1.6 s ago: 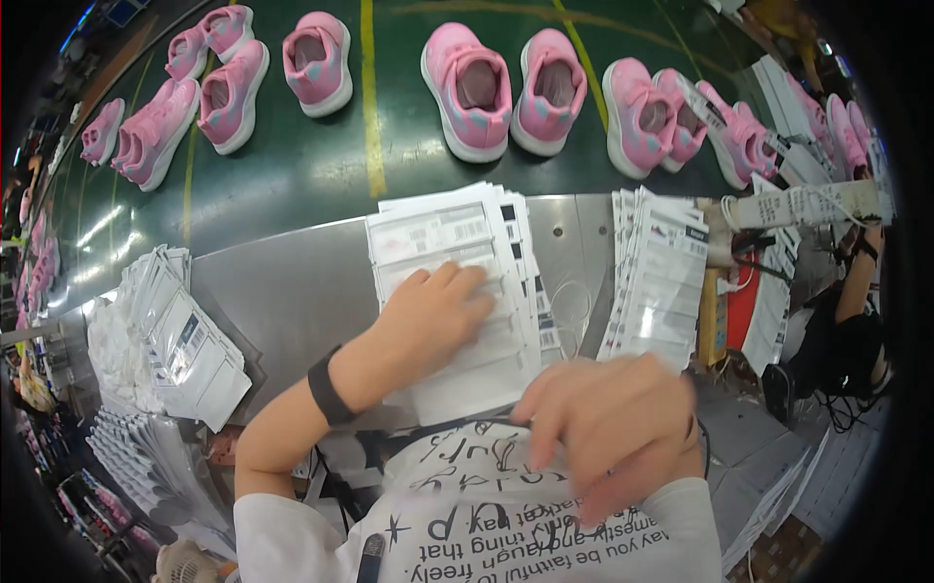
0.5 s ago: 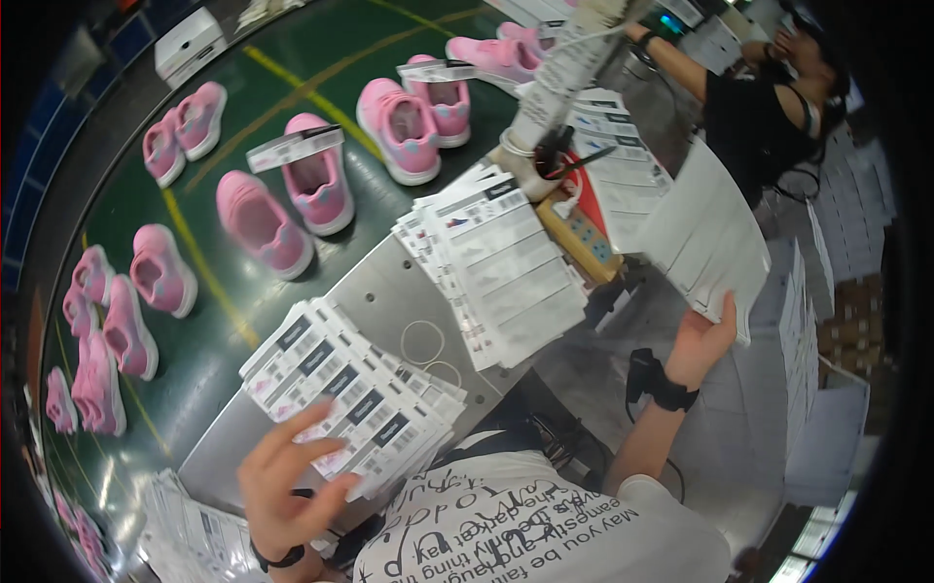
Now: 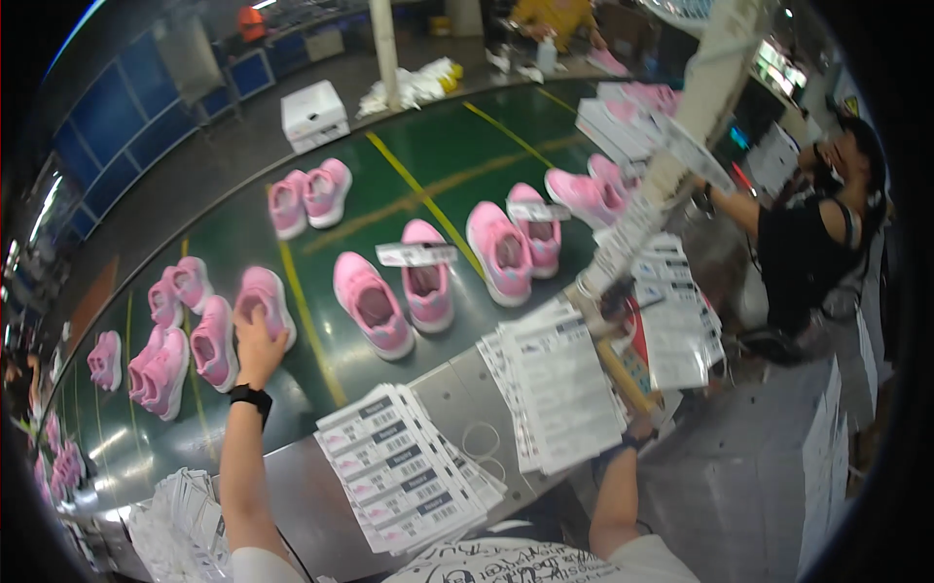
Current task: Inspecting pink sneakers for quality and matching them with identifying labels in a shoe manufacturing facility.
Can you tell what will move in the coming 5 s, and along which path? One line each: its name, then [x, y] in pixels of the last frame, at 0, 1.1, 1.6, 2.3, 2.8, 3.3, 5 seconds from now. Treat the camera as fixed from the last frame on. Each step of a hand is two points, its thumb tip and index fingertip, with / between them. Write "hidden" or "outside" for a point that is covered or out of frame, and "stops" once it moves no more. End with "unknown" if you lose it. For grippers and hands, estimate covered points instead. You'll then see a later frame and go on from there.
pink sneaker: [287, 204] [315, 197] [339, 431] [363, 469] [351, 462] [340, 466] [309, 451]
pink sneaker: [327, 192] [353, 184] [396, 433] [403, 459] [382, 449] [379, 445] [392, 439]
pink sneaker: [264, 303] [246, 319] stops
left hand: [296, 326]/[272, 302] [358, 223]/[341, 210] [405, 518]/[384, 489] [398, 517]/[361, 483] [395, 509]/[366, 485] [339, 421]/[336, 424] [323, 499]/[298, 462]
right hand: [673, 412]/[670, 413] [540, 430]/[556, 388] [438, 510]/[441, 412] [456, 500]/[440, 483] [439, 492]/[432, 472] [378, 411]/[387, 409] [447, 454]/[433, 411]

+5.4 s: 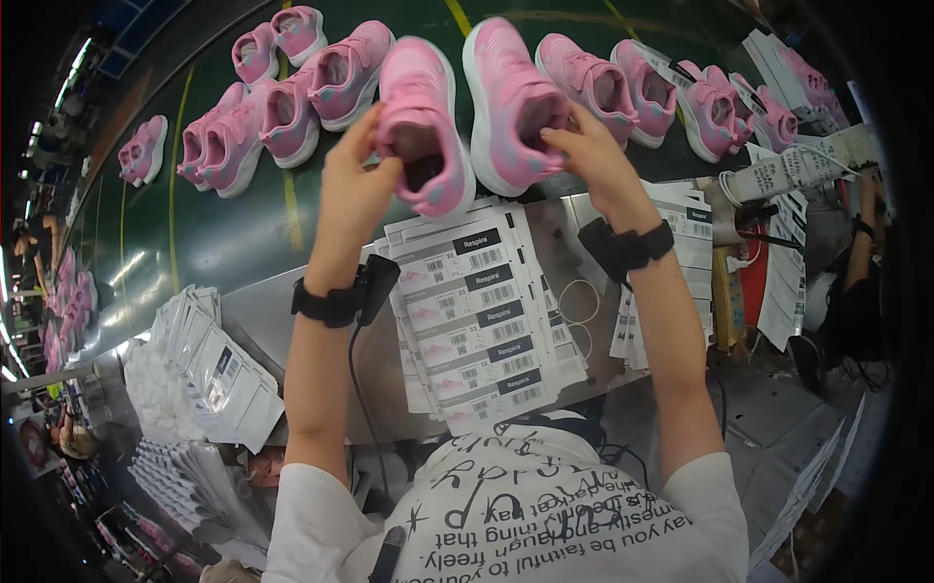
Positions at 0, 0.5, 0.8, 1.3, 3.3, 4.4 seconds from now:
pink sneaker: [423, 128] [581, 78] stops
pink sneaker: [511, 109] [531, 115] stops
pink sneaker: [287, 120] [287, 120] [287, 120] [287, 120] [417, 331] [433, 289]
pink sneaker: [349, 76] [349, 76] [349, 76] [349, 76] [503, 304] [499, 281]
barcode label: [467, 331] [467, 331] [467, 331] [496, 329] [651, 63] [651, 63]
left hand: [394, 164]/[383, 115] [500, 350]/[496, 271] [495, 347]/[492, 281] [465, 308]/[481, 268] [428, 398]/[389, 316] [448, 327]/[444, 304]
right hand: [546, 135]/[541, 116] [521, 323]/[510, 272] [516, 319]/[506, 282] [491, 374]/[504, 351] [557, 360]/[569, 301] [524, 308]/[518, 290]

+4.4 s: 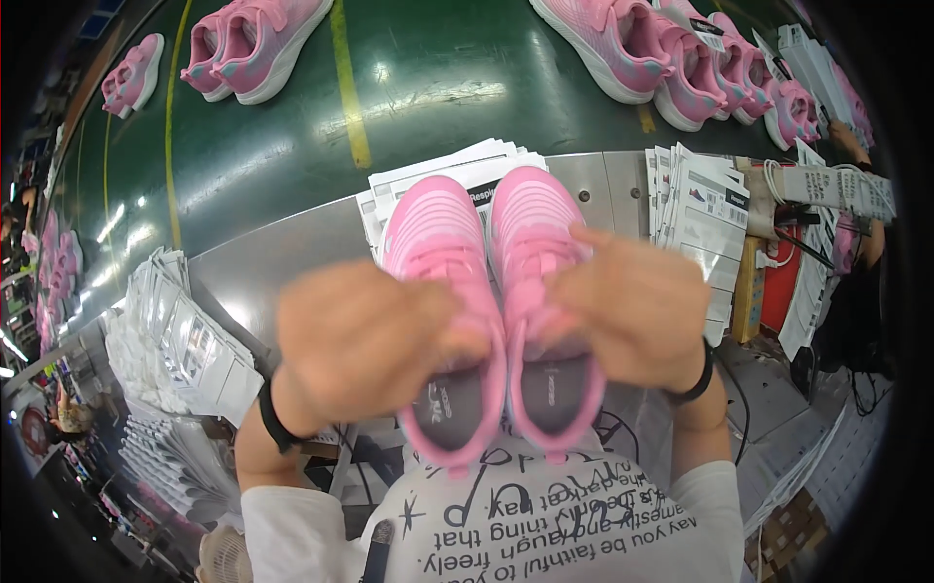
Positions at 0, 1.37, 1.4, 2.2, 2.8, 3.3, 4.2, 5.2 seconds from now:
pink sneaker: [445, 313] [414, 23] [438, 27] [479, 20] stops
pink sneaker: [544, 299] [548, 17] [542, 18] [664, 45] stops
pink sneaker: [212, 51] [212, 51] [212, 51] [212, 51] [212, 51] [212, 51] outside [164, 139]
pink sneaker: [270, 44] [270, 44] [270, 44] [270, 44] [270, 44] [270, 44] outside [210, 89]
barcode label: [457, 247] [457, 247] [457, 247] [457, 247] [468, 242] [488, 228] outside [688, 17]
left hand: [455, 325]/[452, 296] [374, 57]/[382, 17] [394, 67]/[396, 28] [482, 245]/[481, 170] [452, 203]/[478, 165] [471, 247]/[483, 169] [351, 44]/[324, 5] outside
right hand: [554, 305]/[551, 284] [592, 49]/[579, 12] [580, 55]/[572, 20] [509, 217]/[505, 195] [508, 216]/[506, 202] [513, 215]/[511, 182] [645, 8]/[675, 9] [675, 235]/[713, 183]

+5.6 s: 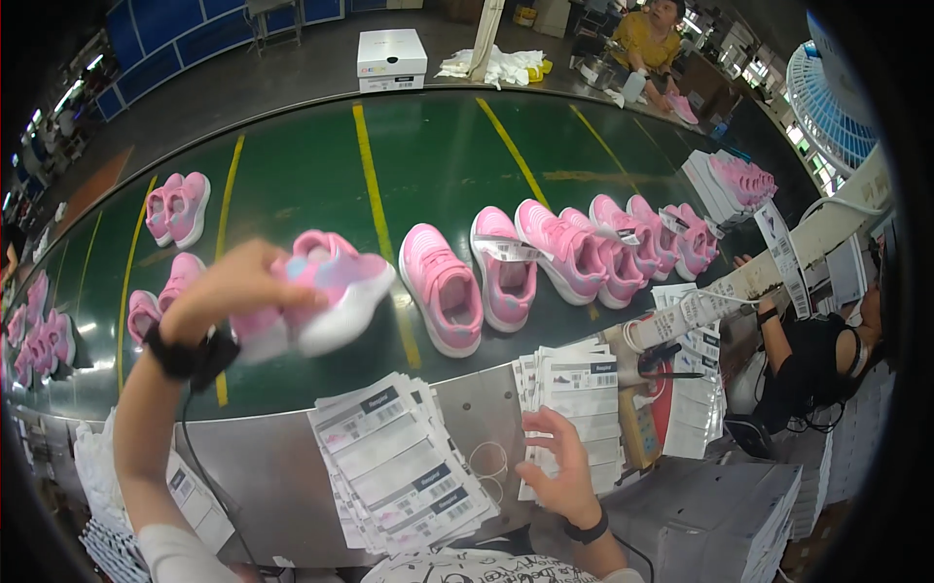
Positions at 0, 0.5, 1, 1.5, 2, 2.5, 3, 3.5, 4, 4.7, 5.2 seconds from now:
pink sneaker: [263, 324] [360, 477] [352, 488] [364, 472] [358, 471] [329, 426] [319, 312] [334, 305] [334, 305] [342, 297] [401, 298]
pink sneaker: [339, 289] [421, 465] [420, 476] [416, 458] [423, 452] [444, 419] [374, 288] [456, 284] stops
pink sneaker: [144, 318] [144, 318] [144, 318] [144, 318] [144, 318] [144, 318] [144, 318] [144, 318] [144, 318] [144, 318] [191, 307]
pink sneaker: [181, 281] [181, 281] [181, 281] [181, 281] [181, 281] [181, 281] [181, 281] [181, 281] [181, 281] [181, 281] [251, 285]
barcode label: [362, 417] [362, 417] [362, 417] [362, 417] [362, 417] [362, 417] [362, 417] [349, 414] [448, 387] [462, 259] [464, 240]
left hand: [323, 314]/[302, 301] [375, 535]/[364, 518] [362, 443]/[358, 434] [381, 494]/[375, 476] [355, 500]/[357, 439] [302, 432]/[288, 399] [300, 318]/[293, 290] [302, 416]/[311, 417] [329, 411]/[317, 376] [369, 350]/[348, 313] [273, 323]/[240, 298]
right hand: [513, 470]/[541, 409] [449, 508]/[453, 463] [413, 416]/[413, 420] [434, 474]/[427, 463] [465, 474]/[435, 421] [512, 431]/[492, 394] [380, 335]/[392, 299] [331, 457]/[331, 436] [467, 400]/[470, 405] [457, 254]/[469, 258] [474, 241]/[509, 231]

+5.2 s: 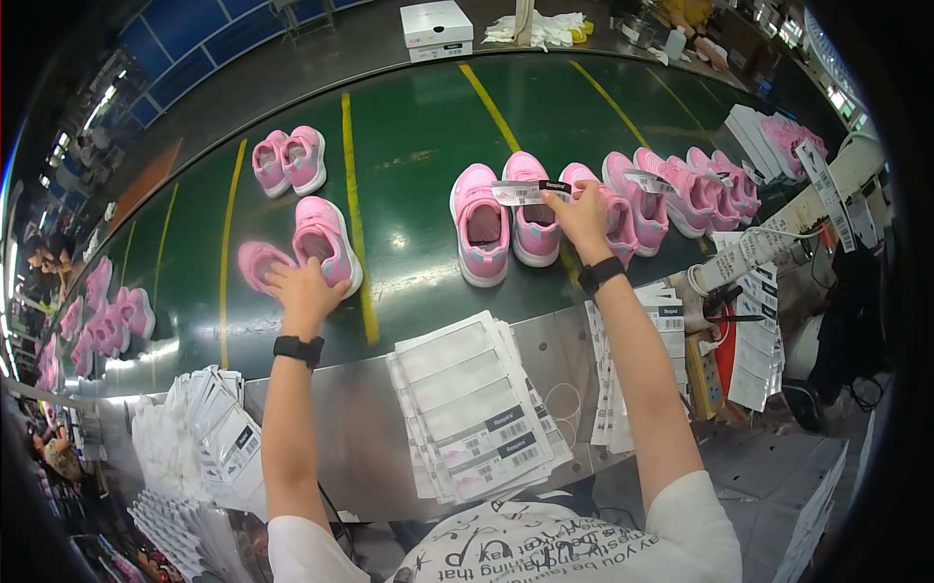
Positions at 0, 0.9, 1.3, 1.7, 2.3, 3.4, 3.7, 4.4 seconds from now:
pink sneaker: [267, 268] [433, 398] [435, 415] [449, 412] [451, 405] [516, 223] stops
pink sneaker: [327, 245] [496, 407] [486, 396] [494, 383] [504, 397] [470, 237] stops
barcode label: [531, 192] [600, 175] stops
barcode label: [485, 437] [485, 437] [485, 437] [485, 437] [485, 437] [485, 437] [485, 437] [471, 462]
left hand: [349, 282]/[314, 261] [461, 426]/[450, 405] [448, 368]/[442, 361] [458, 365]/[450, 364] [440, 444]/[438, 388] [464, 391]/[457, 345] [500, 449]/[494, 395] [462, 412]/[492, 391]
right hand: [541, 193]/[571, 183] [525, 440]/[526, 417] [495, 350]/[503, 349] [490, 355]/[504, 362] [546, 431]/[517, 378] [509, 378]/[501, 346] [515, 422]/[505, 394] [475, 500]/[501, 485]

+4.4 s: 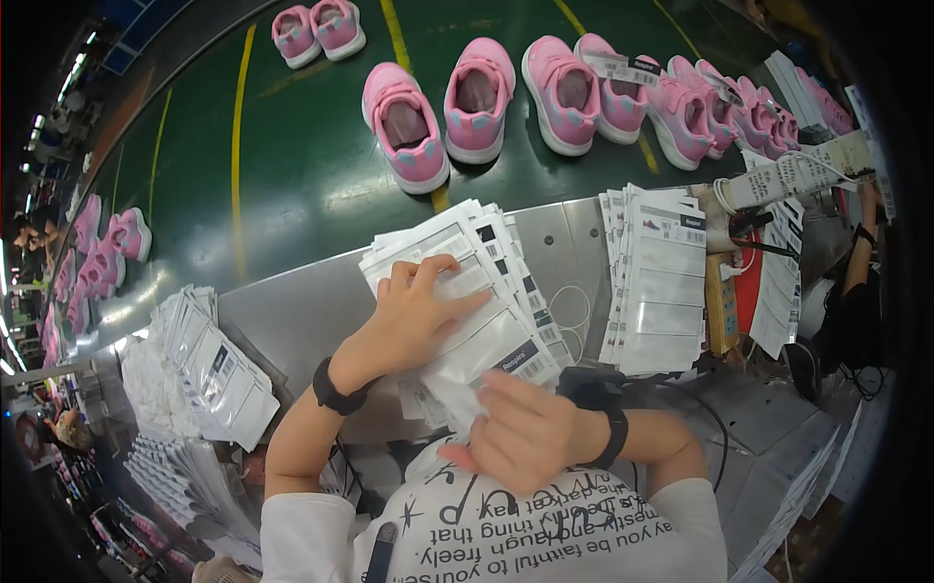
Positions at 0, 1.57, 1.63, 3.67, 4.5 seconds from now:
pink sneaker: [295, 36] [285, 54] [292, 82] [400, 397] [433, 360]
pink sneaker: [339, 28] [342, 34] [346, 58] [494, 390] [502, 325]
barcode label: [455, 396] [590, 51] stops
left hand: [450, 325]/[486, 301] [344, 93]/[329, 69] [344, 107]/[327, 86] [462, 389]/[461, 366] [448, 304]/[447, 298]
right hand: [460, 441]/[491, 423] [501, 338]/[514, 280] [504, 341]/[514, 287] [541, 374]/[535, 354] [509, 292]/[514, 296]

